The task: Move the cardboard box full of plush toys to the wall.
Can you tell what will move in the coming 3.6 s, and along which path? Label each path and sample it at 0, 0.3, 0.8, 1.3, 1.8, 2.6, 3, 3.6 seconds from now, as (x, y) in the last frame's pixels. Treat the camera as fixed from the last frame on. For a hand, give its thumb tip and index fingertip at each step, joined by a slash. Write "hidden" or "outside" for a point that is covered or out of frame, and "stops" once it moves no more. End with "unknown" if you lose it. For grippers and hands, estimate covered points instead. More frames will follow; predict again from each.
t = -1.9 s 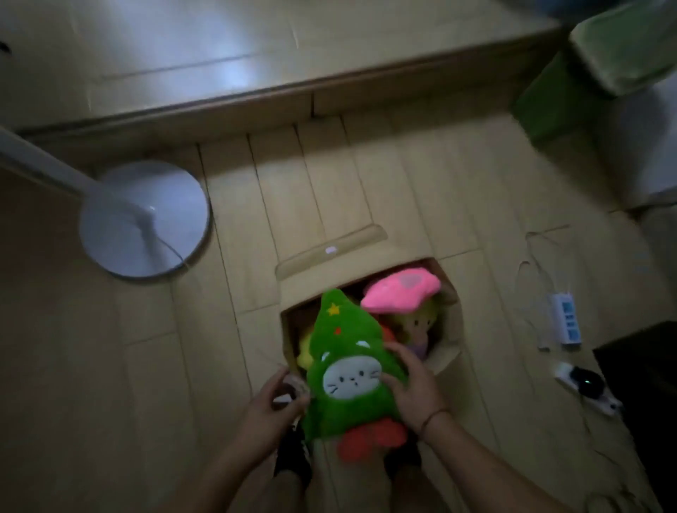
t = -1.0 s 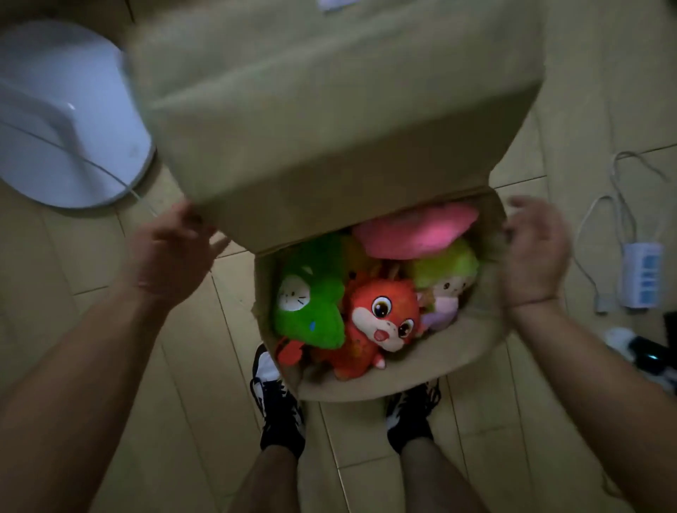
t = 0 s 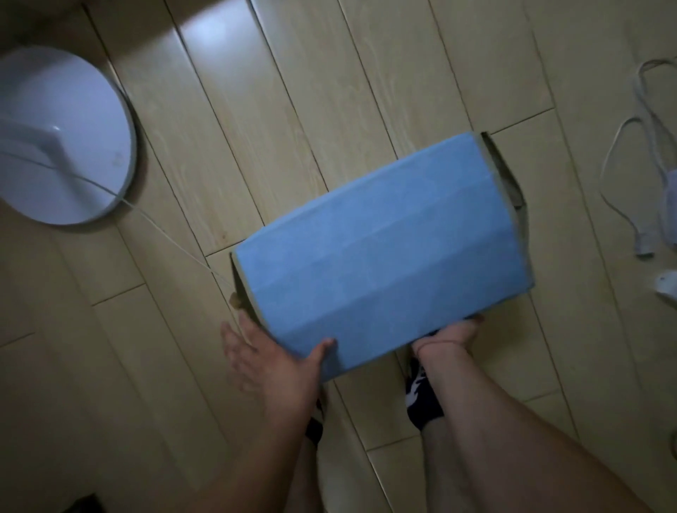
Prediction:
blue fabric storage box: (381, 254) (382, 249) (377, 257) (403, 275) outside outside outside outside
left hand: (332, 338)/(241, 311) (329, 332)/(294, 351) (300, 303)/(235, 304) (310, 258)/(260, 265) outside outside outside outside
right hand: (467, 304)/(444, 286) (559, 284)/(554, 292) (472, 223)/(514, 190) (502, 237)/(514, 246) outside outside outside outside

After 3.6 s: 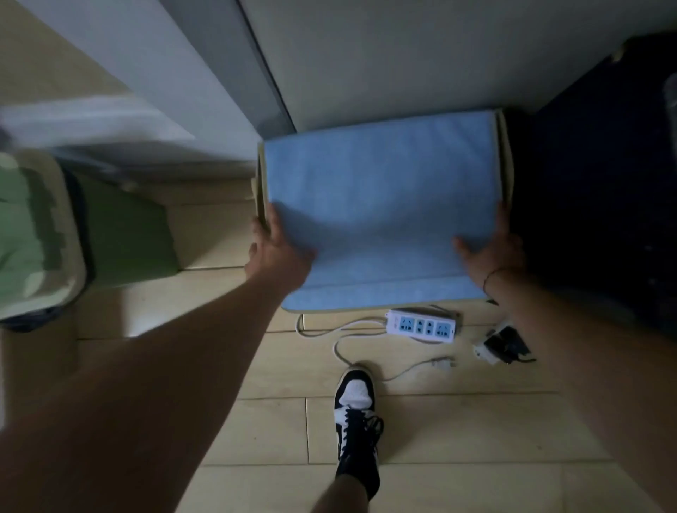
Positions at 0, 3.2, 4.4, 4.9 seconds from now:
left hand: (316, 249)/(270, 202) outside outside unknown
right hand: (453, 240)/(498, 204) outside outside unknown

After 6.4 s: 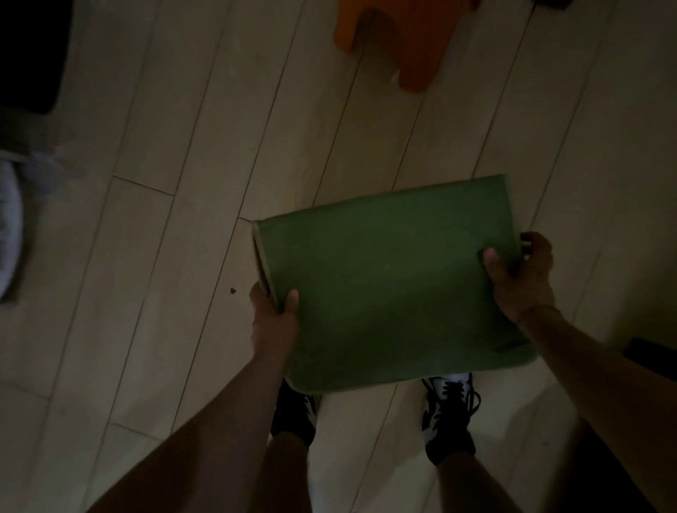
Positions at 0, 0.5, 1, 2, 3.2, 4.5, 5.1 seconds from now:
green fabric storage box: (394, 283) (395, 273) (295, 361) hidden outside outside outside
left hand: (294, 288)/(266, 276) (297, 270)/(279, 271) (102, 415)/(109, 422) unknown
right hand: (482, 246)/(519, 232) (477, 234)/(473, 232) (365, 212)/(398, 222) unknown

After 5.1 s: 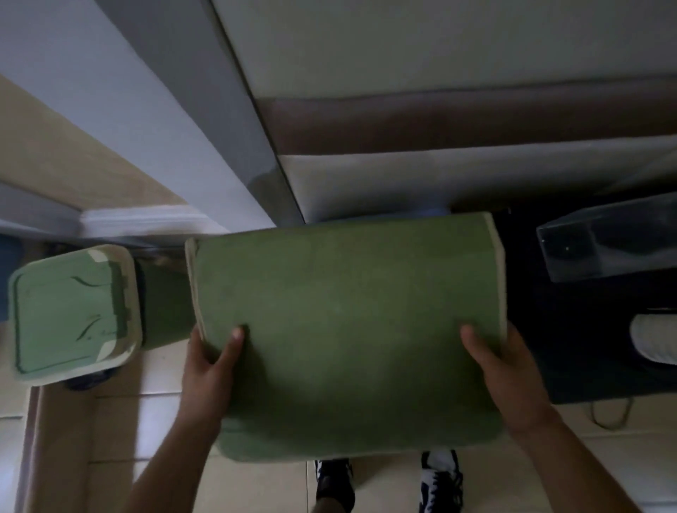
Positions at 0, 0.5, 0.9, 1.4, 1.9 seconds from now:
green fabric storage box: (351, 336) (360, 287) (359, 283) (353, 286) (407, 266)
left hand: (249, 323)/(224, 317) (423, 356)/(406, 258) (370, 379)/(394, 287) (257, 330)/(178, 295) (289, 278)/(280, 264)
right hand: (460, 327)/(463, 311) (397, 374)/(409, 348) (469, 386)/(453, 353) (454, 302)/(500, 239) (510, 268)/(502, 252)

